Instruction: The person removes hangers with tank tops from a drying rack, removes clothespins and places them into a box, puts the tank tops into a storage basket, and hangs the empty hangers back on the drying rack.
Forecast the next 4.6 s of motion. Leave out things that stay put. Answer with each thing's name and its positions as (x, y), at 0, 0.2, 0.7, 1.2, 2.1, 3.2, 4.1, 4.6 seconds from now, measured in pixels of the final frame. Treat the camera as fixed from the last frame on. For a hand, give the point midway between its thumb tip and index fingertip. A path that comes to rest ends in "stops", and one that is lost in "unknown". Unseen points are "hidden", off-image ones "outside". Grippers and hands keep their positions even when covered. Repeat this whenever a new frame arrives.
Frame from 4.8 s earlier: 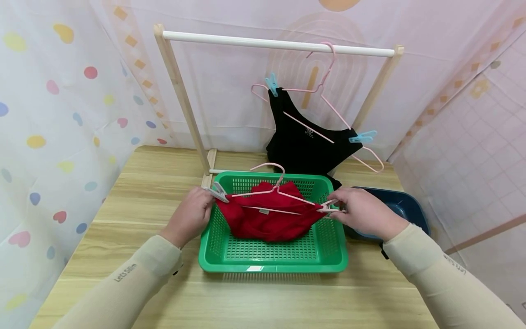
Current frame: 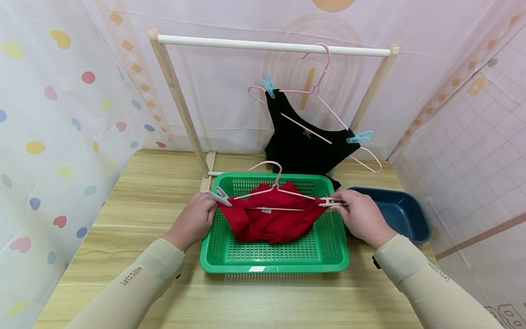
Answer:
pale pink clothespin: (329, 202) (329, 202) (334, 199) (351, 197) (362, 209) (355, 217) (351, 222) (350, 225)
right hand: (317, 204) (318, 203) (325, 202) (339, 198) (350, 209) (343, 217) (336, 219) (336, 221)

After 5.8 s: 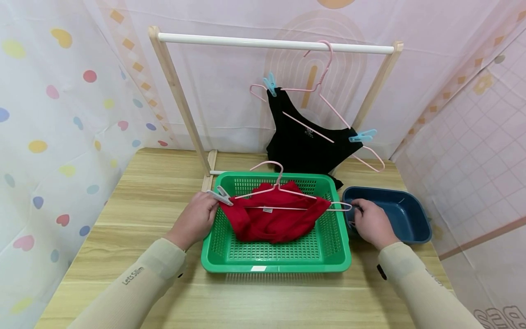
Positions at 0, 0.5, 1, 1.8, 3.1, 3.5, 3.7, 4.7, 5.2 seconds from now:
red tank top: (275, 220) (274, 220) (252, 221) (288, 198) stops
right hand: (340, 205) (323, 194) (241, 209) (211, 198) (211, 205) (217, 203) stops

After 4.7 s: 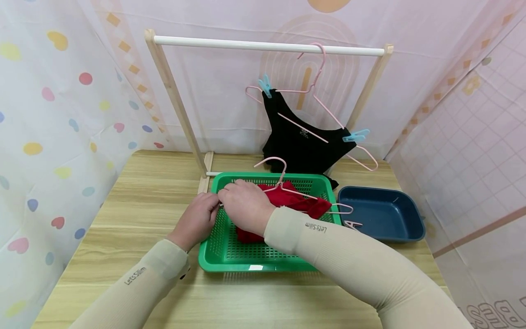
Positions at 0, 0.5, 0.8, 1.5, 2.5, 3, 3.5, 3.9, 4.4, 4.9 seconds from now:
red tank top: (283, 199) (283, 199) (283, 199) (283, 199) (283, 200) (283, 199) (282, 199) (283, 199) (286, 199) (250, 230)

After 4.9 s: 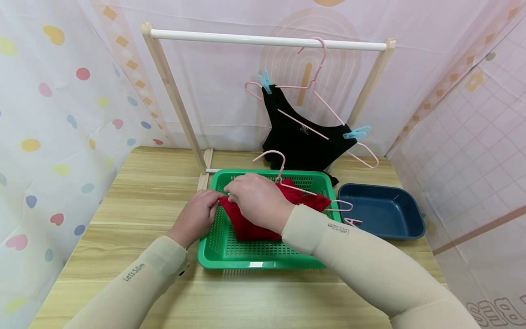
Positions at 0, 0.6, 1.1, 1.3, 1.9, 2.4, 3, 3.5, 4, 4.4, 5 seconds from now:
red tank top: (250, 228) (253, 221) (260, 219) (267, 218) (273, 217) stops
light grey clothespin: hidden (251, 196) (271, 197) (286, 191) (342, 188) (365, 190) (363, 201) (357, 204) (352, 207) (350, 210) (349, 213)
right hand: (216, 197) (235, 194) (255, 194) (268, 191) (325, 183) (349, 187) (349, 199) (345, 203) (341, 205) (341, 207) (338, 208)

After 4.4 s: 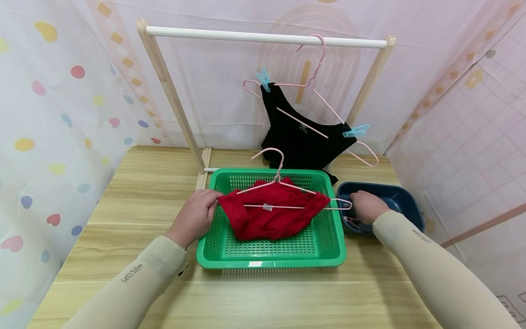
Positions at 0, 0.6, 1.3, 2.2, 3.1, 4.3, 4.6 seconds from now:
right hand: (340, 206) (337, 207) (336, 208) (335, 209) (342, 192) (300, 196) (301, 194)

